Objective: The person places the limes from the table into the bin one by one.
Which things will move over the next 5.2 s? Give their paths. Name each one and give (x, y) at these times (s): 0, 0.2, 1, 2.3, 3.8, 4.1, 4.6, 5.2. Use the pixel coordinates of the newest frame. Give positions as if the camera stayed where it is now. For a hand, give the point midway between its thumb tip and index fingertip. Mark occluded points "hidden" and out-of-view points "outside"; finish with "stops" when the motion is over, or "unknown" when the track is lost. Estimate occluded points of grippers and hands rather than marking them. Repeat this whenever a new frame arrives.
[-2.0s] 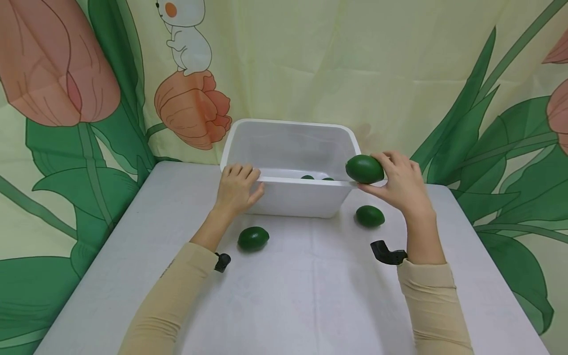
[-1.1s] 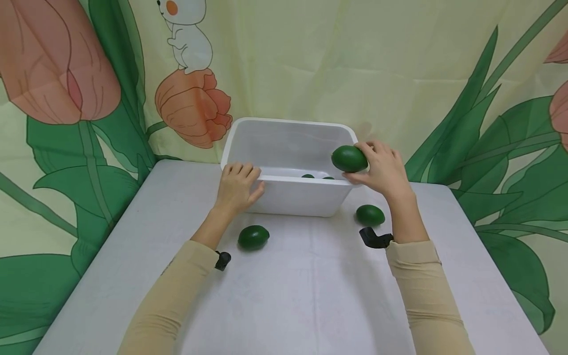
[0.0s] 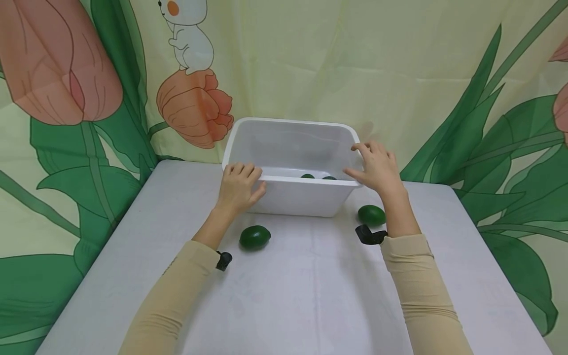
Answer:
green lime: (291, 167) (272, 170) stops
right hand: (353, 159) (353, 159) (372, 161) (391, 198) (379, 218) stops

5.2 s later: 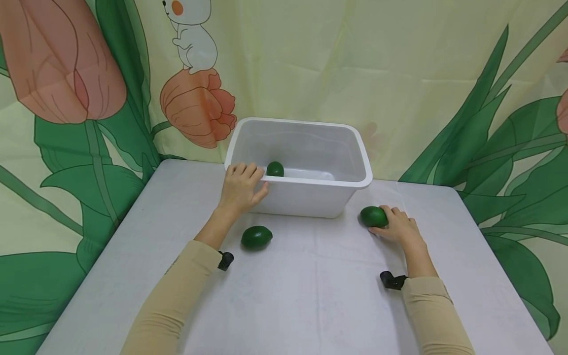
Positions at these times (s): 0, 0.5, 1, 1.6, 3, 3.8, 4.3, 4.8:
green lime: (374, 217) (373, 217) (373, 215) (378, 206) (391, 187) (399, 173) (393, 166) (384, 162)
right hand: (380, 219) (379, 219) (379, 216) (384, 210) (397, 190) (403, 177) (398, 170) (389, 166)

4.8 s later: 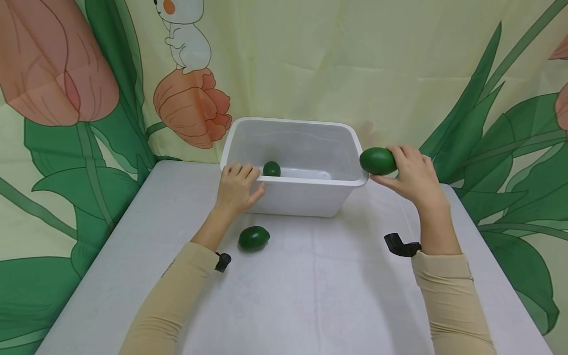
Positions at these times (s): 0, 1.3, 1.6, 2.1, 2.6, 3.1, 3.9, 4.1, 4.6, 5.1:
green lime: (377, 161) (310, 177) stops
left hand: (261, 179) (261, 178) (261, 179) (261, 179) (261, 179) (261, 179) (260, 179) (261, 179) (260, 179) (250, 181)
right hand: (385, 165) (360, 163) (356, 163) (342, 169) (333, 179) (329, 180) stops

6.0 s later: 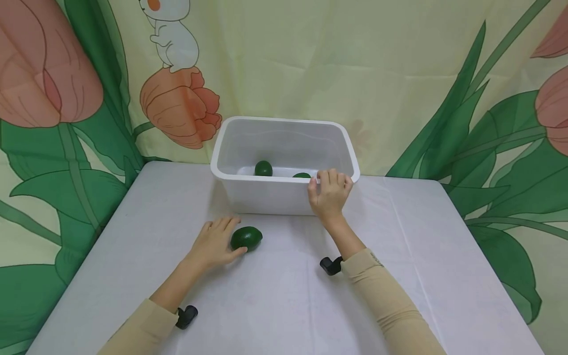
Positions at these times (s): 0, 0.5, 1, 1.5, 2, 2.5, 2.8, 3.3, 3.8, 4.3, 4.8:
green lime: (246, 239) (246, 239) (247, 239) (248, 239) (248, 239) (250, 236) (250, 234) (251, 226) (253, 214) (255, 202) (258, 192)
left hand: (244, 235) (243, 241) (244, 243) (244, 242) (246, 242) (247, 240) (246, 239) (248, 231) (250, 219) (251, 208) (254, 198)

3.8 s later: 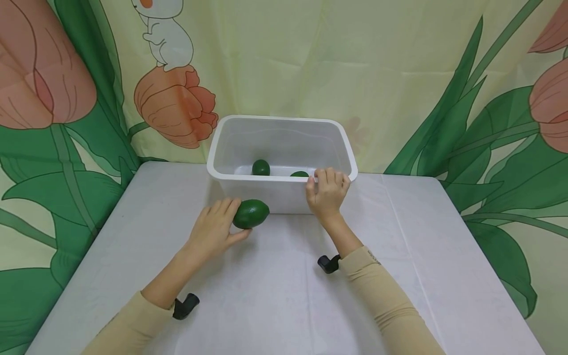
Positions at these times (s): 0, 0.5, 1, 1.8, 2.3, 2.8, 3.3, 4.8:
green lime: (250, 214) (252, 203) (255, 192) (255, 162) (259, 152) (264, 148) (268, 145) (270, 148)
left hand: (247, 219) (249, 208) (251, 198) (251, 169) (257, 158) (262, 152) (266, 147) (271, 146)

